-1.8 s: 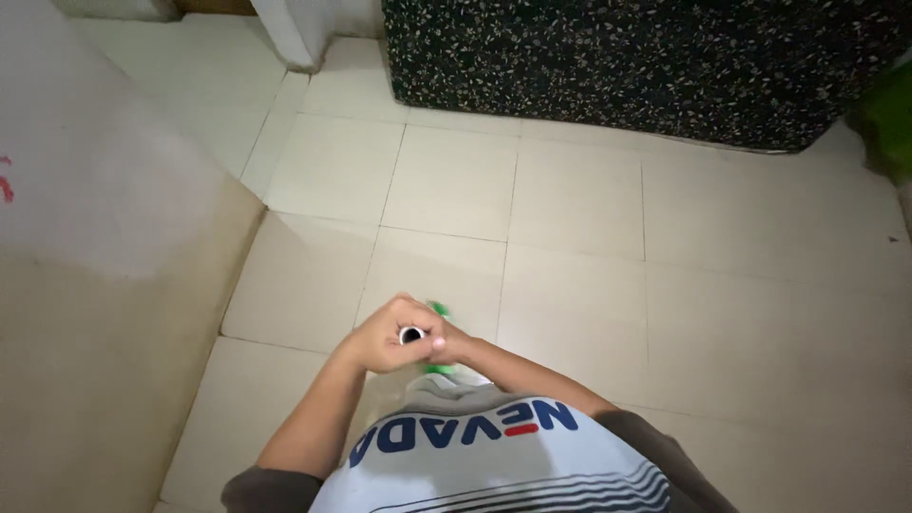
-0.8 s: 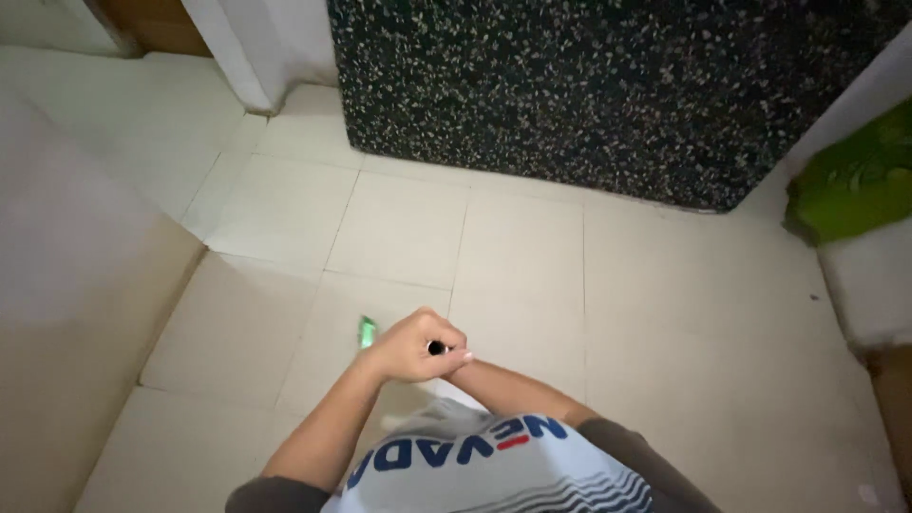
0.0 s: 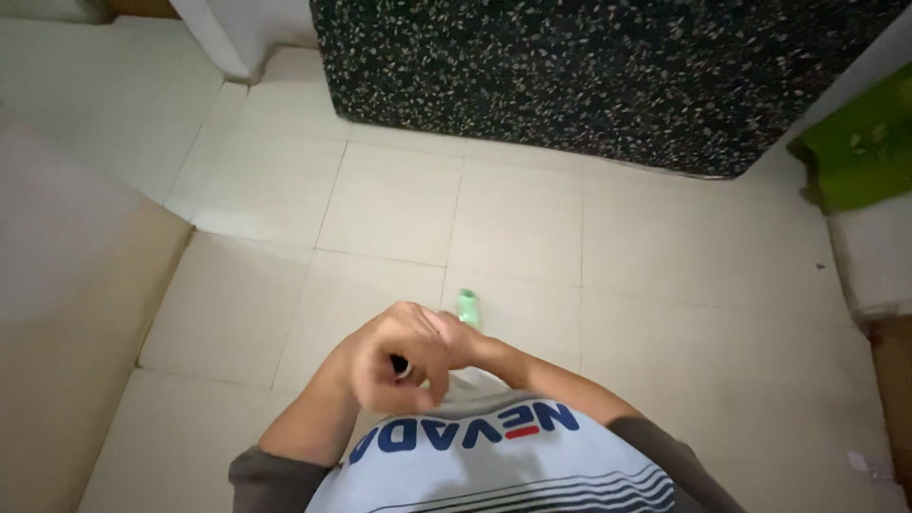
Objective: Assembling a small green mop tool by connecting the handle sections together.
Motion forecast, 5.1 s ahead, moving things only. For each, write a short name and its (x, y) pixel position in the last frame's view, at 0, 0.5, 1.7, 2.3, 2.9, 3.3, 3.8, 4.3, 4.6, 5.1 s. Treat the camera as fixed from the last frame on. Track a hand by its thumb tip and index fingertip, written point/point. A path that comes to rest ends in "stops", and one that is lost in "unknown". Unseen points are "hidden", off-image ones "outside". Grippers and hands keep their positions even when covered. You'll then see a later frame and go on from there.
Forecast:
green mop with pale blue handle: (465, 316) (440, 287) (411, 255) (330, 166) (543, 227) (417, 119) (514, 205) (276, 114) (353, 137) (392, 118)
left hand: (439, 397)/(417, 391) (396, 281)/(379, 293) (321, 236)/(322, 261) (384, 161)/(383, 174) (468, 190)/(463, 211) (424, 130)/(422, 149) (448, 173)/(442, 197) (340, 92)/(335, 109) (314, 87)/(309, 105) (254, 30)/(293, 75)
right hand: (444, 353)/(443, 348) (389, 301)/(384, 298) (370, 272)/(371, 277) (372, 213)/(365, 208) (490, 239)/(492, 245) (415, 176)/(398, 169) (464, 226)/(458, 226) (272, 168)/(282, 176) (338, 181)/(342, 188) (351, 156)/(352, 157)

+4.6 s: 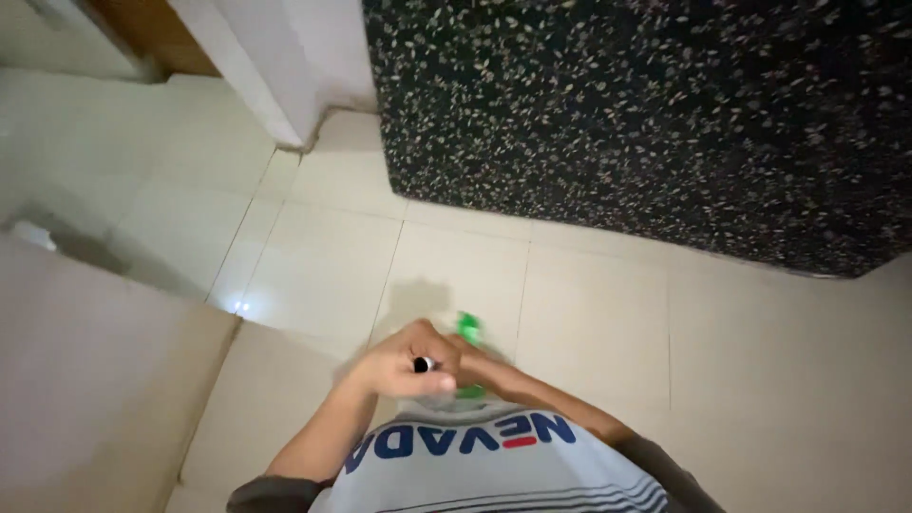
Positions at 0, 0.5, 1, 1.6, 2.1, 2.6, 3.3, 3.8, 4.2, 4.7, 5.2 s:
green mop with pale blue handle: (463, 346) (513, 327) (483, 273) (673, 282) (625, 267) (682, 273) (551, 245) (486, 181) (510, 159) (706, 218) (645, 166)
left hand: (452, 377)/(436, 377) (369, 279)/(408, 313) (532, 309)/(501, 310) (642, 252)/(627, 288) (676, 250)/(651, 263) (618, 226)/(610, 253) (499, 202)/(491, 220) (483, 161)/(483, 179) (569, 170)/(550, 180) (644, 168)/(643, 197) (762, 121)/(737, 133)
right hand: (427, 358)/(429, 360) (444, 331)/(444, 329) (465, 309)/(470, 307) (575, 305)/(575, 304) (588, 282)/(582, 264) (592, 278)/(596, 281) (495, 260)/(500, 263) (475, 244)/(473, 238) (497, 218)/(491, 204) (630, 228)/(634, 232) (610, 185)/(611, 197)

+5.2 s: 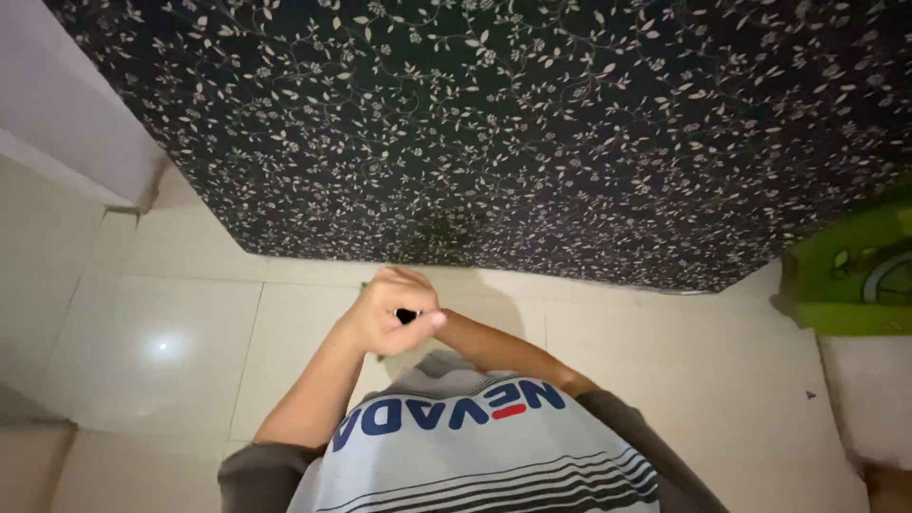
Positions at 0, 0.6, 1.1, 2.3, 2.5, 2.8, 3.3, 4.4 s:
green mop with pale blue handle: (393, 313) (530, 349) (259, 416) outside outside outside outside outside
left hand: (441, 324)/(424, 331) (450, 326)/(452, 347) outside outside outside outside outside outside
right hand: (401, 297)/(407, 308) (477, 341)/(476, 339) (287, 432)/(290, 431) outside outside outside outside outside

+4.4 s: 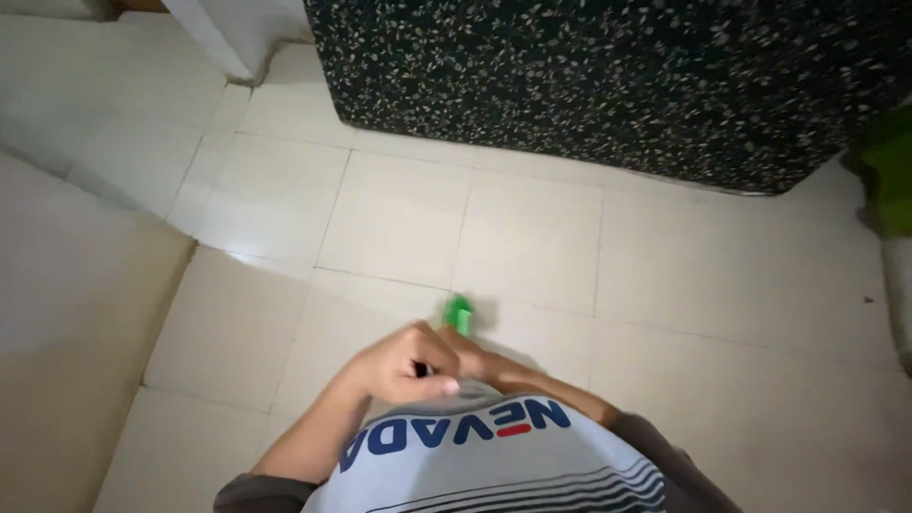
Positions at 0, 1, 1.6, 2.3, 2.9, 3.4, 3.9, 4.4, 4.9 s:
green mop with pale blue handle: (456, 325) (536, 447) (598, 436) (268, 496) (477, 475) outside outside outside outside
left hand: (455, 385)/(433, 391) outside (524, 427)/(518, 456) outside (359, 446)/(363, 472) outside outside outside outside
right hand: (418, 360)/(416, 357) (466, 462)/(453, 442) (535, 425)/(529, 407) outside/(287, 499) (420, 436)/(423, 434) outside/(356, 494) outside outside outside

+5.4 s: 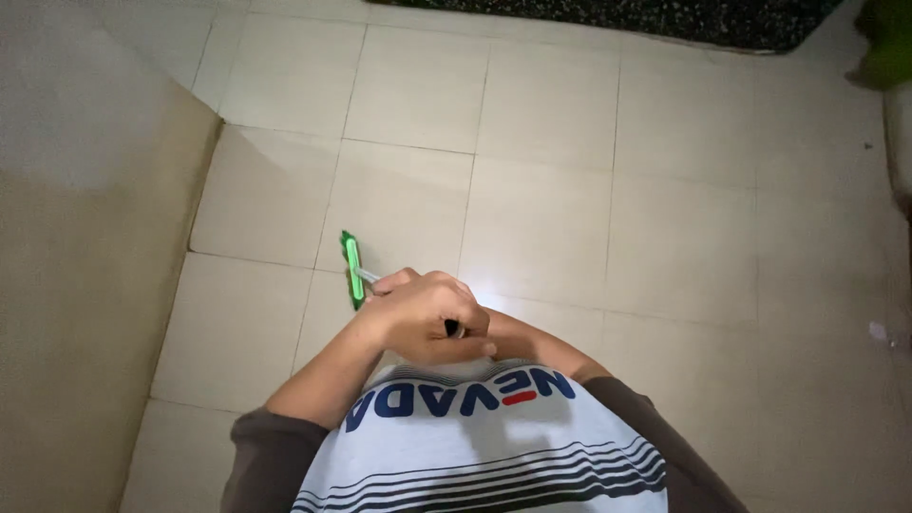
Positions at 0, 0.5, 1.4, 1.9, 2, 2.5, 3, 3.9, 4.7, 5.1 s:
green mop with pale blue handle: (370, 278) (525, 299) (616, 387) (539, 447) (516, 439) (679, 411) (512, 389) (597, 321) (771, 355) (630, 381)
left hand: (485, 360)/(463, 357) (452, 296)/(445, 313) (594, 447)/(572, 454) outside outside (623, 461)/(605, 471) outside (659, 509)/(633, 476) (768, 414)/(718, 417) outside
right hand: (423, 329)/(396, 288) (471, 297)/(476, 298) (548, 393)/(547, 379) (484, 456)/(475, 449) (483, 452)/(481, 451) (604, 406)/(604, 400) (476, 416)/(475, 411) (513, 345)/(518, 338) (658, 349)/(664, 348) (546, 403)/(555, 401)

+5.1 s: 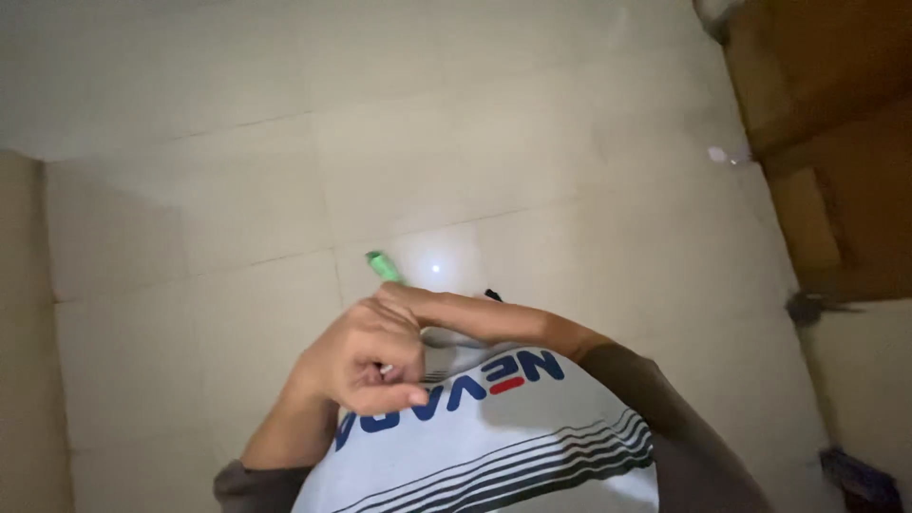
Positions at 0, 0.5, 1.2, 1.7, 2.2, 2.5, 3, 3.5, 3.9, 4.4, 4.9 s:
green mop with pale blue handle: (389, 275) (459, 252) (553, 341) (632, 345) (613, 359) (623, 325) (568, 464) (718, 365) (770, 326) (812, 421) (813, 392)
left hand: (425, 394)/(394, 383) (358, 317)/(374, 338) (563, 434)/(542, 439) outside (674, 504)/(640, 499) (578, 403)/(580, 419) outside (782, 460)/(753, 468) (808, 438)/(783, 457) outside outside
right hand: (376, 326)/(386, 322) (417, 281)/(423, 280) (502, 368)/(494, 357) (545, 377)/(544, 372) (551, 389)/(543, 385) (554, 340)/(565, 340) (508, 484)/(509, 473) (637, 383)/(634, 376) (673, 351)/(685, 346) (714, 456)/(701, 454) (698, 407)/(697, 403)

